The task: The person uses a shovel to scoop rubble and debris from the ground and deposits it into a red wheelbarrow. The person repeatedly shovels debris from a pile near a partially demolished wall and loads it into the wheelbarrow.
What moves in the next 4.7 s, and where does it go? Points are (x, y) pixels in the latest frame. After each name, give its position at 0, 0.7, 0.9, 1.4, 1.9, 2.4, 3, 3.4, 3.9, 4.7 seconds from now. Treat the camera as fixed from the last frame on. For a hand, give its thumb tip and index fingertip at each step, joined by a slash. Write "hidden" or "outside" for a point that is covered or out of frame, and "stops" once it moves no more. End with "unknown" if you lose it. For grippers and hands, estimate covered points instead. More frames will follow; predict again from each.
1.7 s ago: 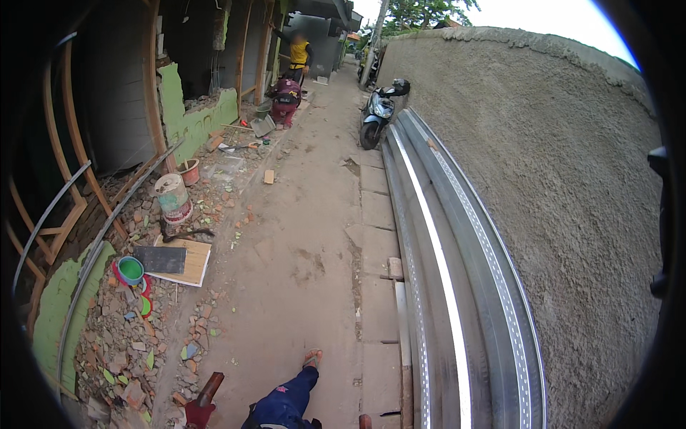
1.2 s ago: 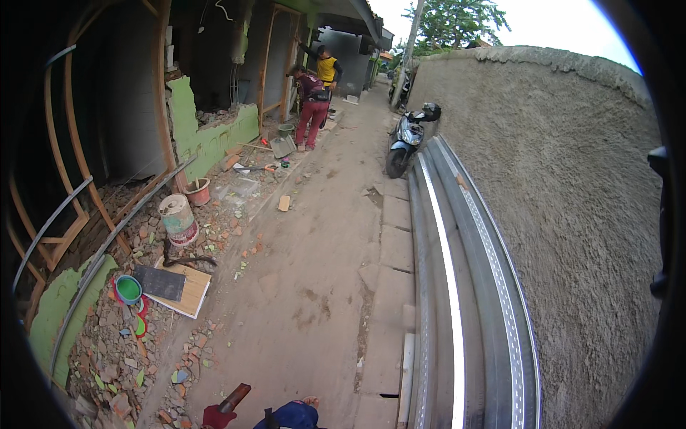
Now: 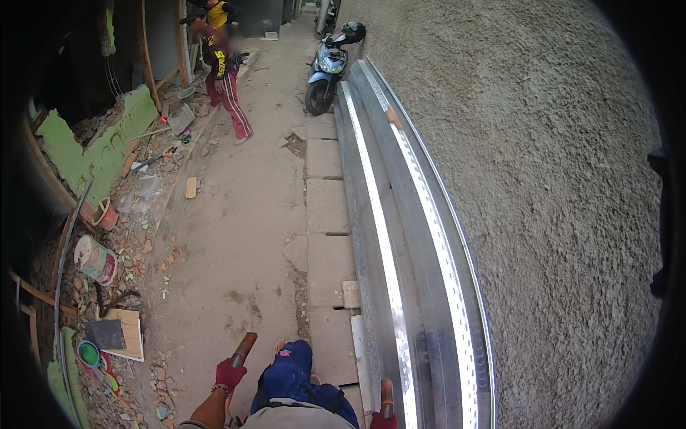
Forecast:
red wheelbarrow: (244, 349) (212, 301) (202, 273) (331, 313) (323, 281) (314, 267) (299, 282) (302, 294) (310, 345) (334, 413)
left hand: (246, 371)/(238, 367) (215, 314)/(208, 312) (203, 286)/(197, 285) (217, 217)/(212, 219) (267, 162)/(263, 163) (360, 145)/(371, 149) (348, 172)/(353, 174) (341, 179)/(346, 181) (340, 217)/(344, 218) (362, 299)/(371, 297)
right hand: (377, 413)/(389, 415) (360, 329)/(372, 331) (347, 296)/(359, 299) (347, 224)/(357, 230) (345, 177)/(352, 180) (351, 166)/(359, 170) (246, 164)/(242, 163) (238, 179)/(232, 178) (227, 230)/(220, 225) (232, 296)/(221, 298)

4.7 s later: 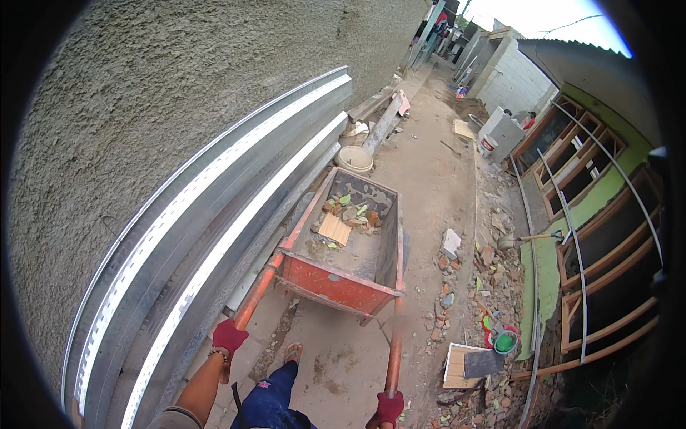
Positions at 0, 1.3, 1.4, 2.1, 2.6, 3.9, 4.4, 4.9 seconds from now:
red wheelbarrow: (345, 245) (361, 232) (361, 232) (372, 252) stops
left hand: (247, 335)/(235, 328) (283, 293)/(273, 280) (316, 315)/(309, 312) (388, 346)/(357, 349) (500, 236)/(493, 231) (473, 178)/(470, 182) (477, 202)/(473, 202) (483, 201)/(479, 199)
right hand: (380, 395)/(391, 394) (377, 339)/(378, 338) (401, 349)/(398, 347) (474, 398)/(469, 398) (462, 392)/(457, 391) (499, 247)/(502, 254) (492, 265)/(503, 274) (491, 264)/(500, 271)

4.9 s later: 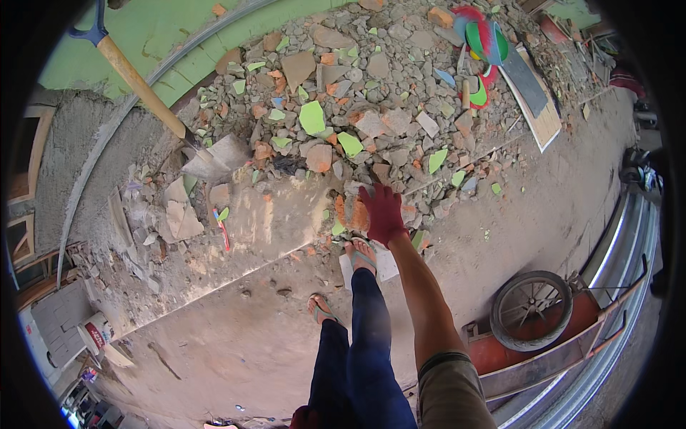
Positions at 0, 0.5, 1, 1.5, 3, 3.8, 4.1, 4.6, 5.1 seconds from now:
shovel with wooden shaft and blue grip: (152, 102) (152, 102) (152, 102) (152, 102) (152, 102) (152, 102) (152, 102) (166, 104) (178, 310)
chunk of orange brick and mortar: (357, 211) (443, 374) outside hidden hidden hidden hidden hidden hidden
left hand: (316, 411)/(314, 411) (258, 386)/(259, 380) (235, 345)/(241, 347) (322, 319)/(311, 315) (309, 403)/(312, 401) (283, 414)/(292, 412) (246, 408)/(255, 403) (228, 395)/(231, 387) (151, 407)/(167, 393)
right hand: (373, 229)/(365, 189) (423, 392)/(458, 370) outside (430, 425)/(417, 424) (437, 395)/(434, 394) (293, 345)/(296, 328) (180, 210)/(176, 184) (124, 82)/(138, 72) (156, 336)/(151, 332)

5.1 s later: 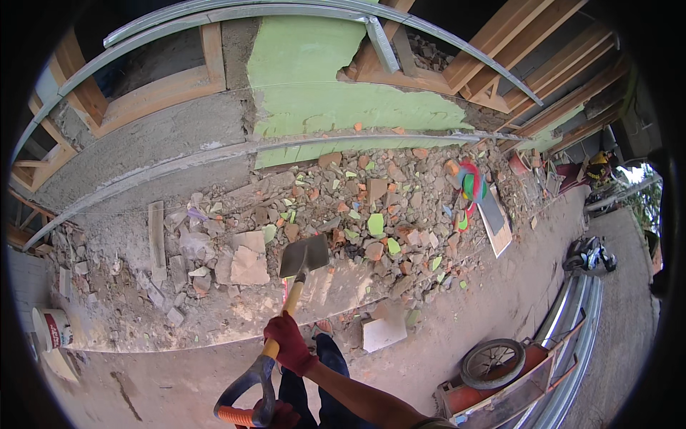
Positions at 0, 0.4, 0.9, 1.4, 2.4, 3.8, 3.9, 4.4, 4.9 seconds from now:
shovel with wooden shaft and blue grip: (283, 322) (287, 336) (278, 355) (292, 372) (323, 325) (424, 415) (444, 416) outside (401, 402)
left hand: (244, 421)/(262, 404) (246, 414)/(256, 418) outside outside (259, 393)/(276, 398) (376, 392)/(371, 397) (421, 396)/(414, 397) outside outside
right hand: (270, 339)/(270, 333) (278, 358)/(282, 349) (269, 358)/(267, 364) (296, 346)/(292, 350) (324, 292)/(326, 296) (445, 408)/(441, 411) (461, 412)/(457, 414) outside (413, 381)/(412, 386)

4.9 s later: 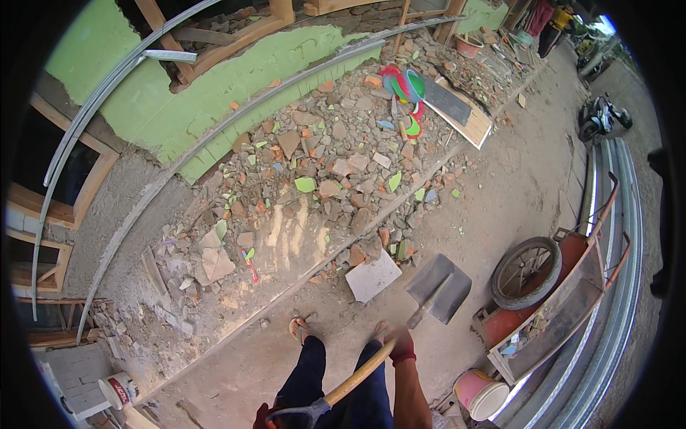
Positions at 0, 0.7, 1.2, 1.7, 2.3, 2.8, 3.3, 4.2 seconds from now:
shovel with wooden shaft and blue grip: (381, 354) (284, 290) (308, 268) (313, 313) (306, 362) (406, 374) (480, 396) (290, 341)
left hand: (266, 409)/(277, 413) (223, 364)/(227, 367) (264, 337)/(274, 342) (279, 394)/(287, 395) (218, 408)/(226, 416) (301, 370)/(303, 381) (428, 363)/(426, 368) (234, 415)/(245, 427)
right hand: (396, 325)/(396, 331) (288, 275)/(289, 280) (309, 242)/(312, 245) (309, 291)/(311, 293) (304, 345)/(305, 346) (419, 362)/(418, 365) (492, 392)/(489, 395) (291, 321)/(292, 327)

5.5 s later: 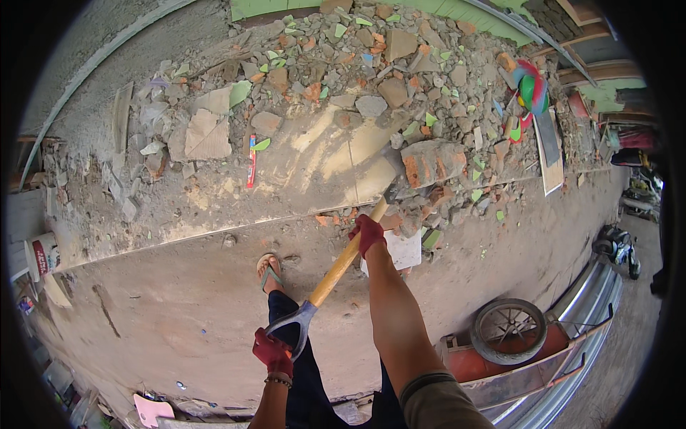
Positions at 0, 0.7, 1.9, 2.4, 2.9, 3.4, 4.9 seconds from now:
shovel with wooden shaft and blue grip: (348, 255) (283, 340) outside (385, 389) (271, 293) (359, 155) (298, 224)
left hand: (263, 332)/(270, 340) (143, 352)/(151, 364) outside (218, 421)/outside outside (294, 277)/(315, 288) (245, 346)/(233, 346)
right hand: (358, 216)/(360, 221) (298, 319)/(295, 322) outside (403, 340)/(401, 348) (263, 267)/(265, 273) (347, 138)/(352, 143) (285, 205)/(290, 206)

